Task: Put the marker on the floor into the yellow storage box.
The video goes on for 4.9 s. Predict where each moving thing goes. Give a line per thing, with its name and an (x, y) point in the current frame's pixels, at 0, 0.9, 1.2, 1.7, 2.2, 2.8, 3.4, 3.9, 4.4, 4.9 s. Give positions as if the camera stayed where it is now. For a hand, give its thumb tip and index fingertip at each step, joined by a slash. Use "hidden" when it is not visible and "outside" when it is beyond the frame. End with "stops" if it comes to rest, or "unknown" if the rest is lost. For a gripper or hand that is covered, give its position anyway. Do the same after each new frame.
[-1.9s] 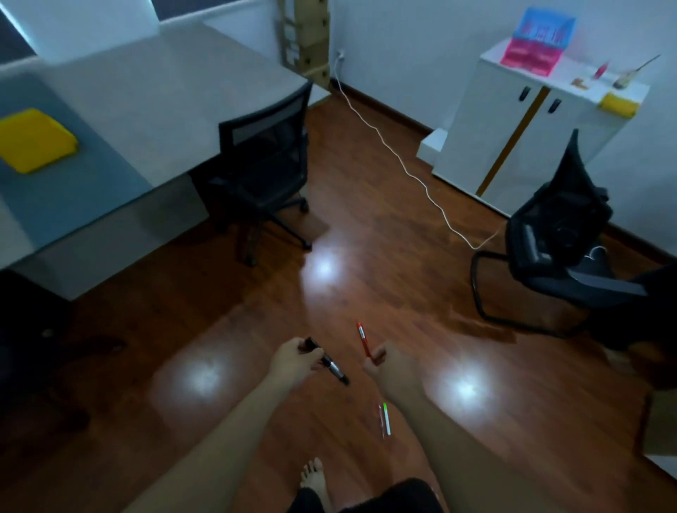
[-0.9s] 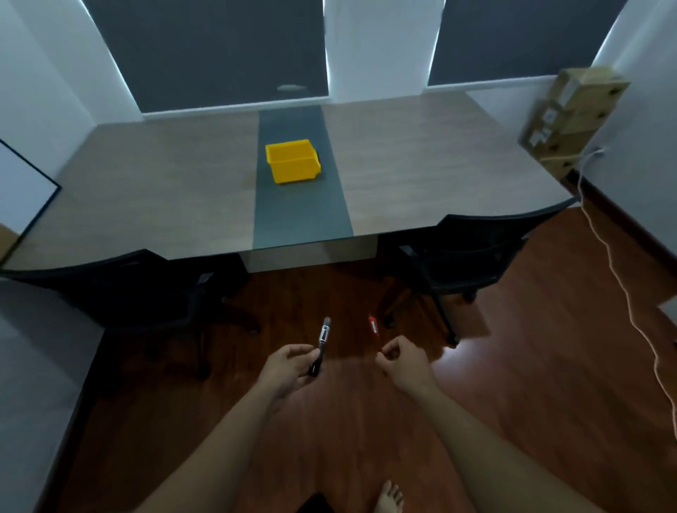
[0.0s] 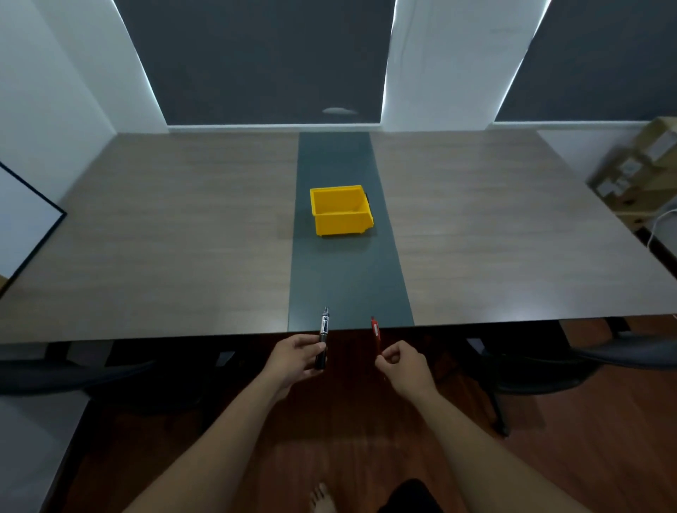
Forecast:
black marker: (323, 337) (326, 219) (330, 197) (342, 209) (340, 213) (332, 216) (332, 216) hidden hidden hidden
red pen: (377, 336) (368, 209) (356, 200) (345, 208) (340, 216) hidden hidden hidden hidden hidden
left hand: (323, 348)/(322, 343) (326, 221)/(326, 219) (325, 198)/(325, 196) (335, 203)/(338, 205) (335, 206)/(336, 204) (354, 200)/(355, 199) (384, 245)/(387, 243) (417, 311)/(421, 308) (445, 451)/(449, 447) outside
right hand: (379, 358)/(385, 359) (374, 223)/(377, 223) (366, 204)/(367, 204) (351, 207)/(350, 208) (348, 208)/(349, 211) (375, 205)/(377, 207) (415, 262)/(417, 265) (453, 355)/(455, 356) outside outside

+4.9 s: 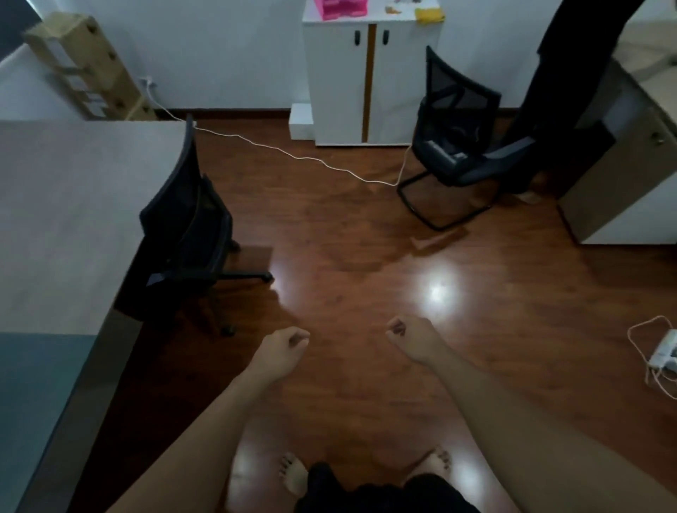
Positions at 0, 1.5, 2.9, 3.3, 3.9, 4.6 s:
white marker with green cap: (442, 355) (442, 355) hidden hidden (465, 313) (377, 373)
clear pen with pink end: (439, 359) (439, 359) hidden hidden (448, 351) (365, 412)
left hand: (307, 340)/(309, 336) (478, 306)/(475, 308) unknown
right hand: (390, 335)/(391, 331) (540, 301)/(537, 303) unknown

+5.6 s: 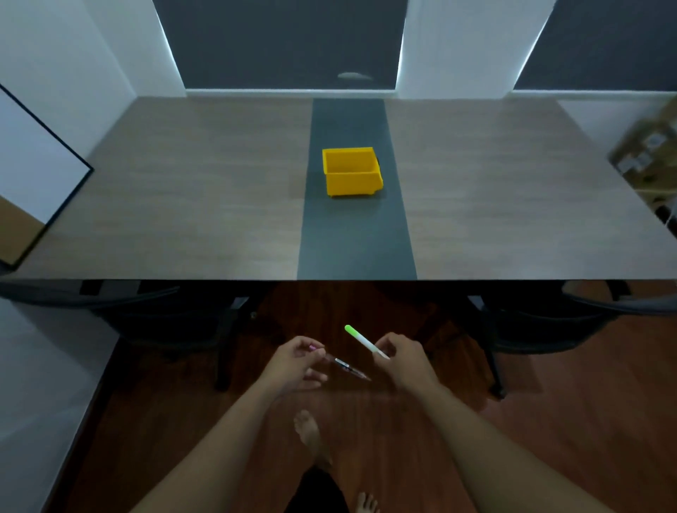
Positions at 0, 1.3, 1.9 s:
white marker with green cap: (367, 343) (368, 161) (360, 161)
clear pen with pink end: (342, 364) (342, 157) (347, 164)
left hand: (324, 352)/(322, 350) (331, 157)/(327, 159) (342, 160)/(343, 161)
right hand: (375, 357)/(377, 354) (372, 164)/(372, 163) (364, 157)/(363, 160)

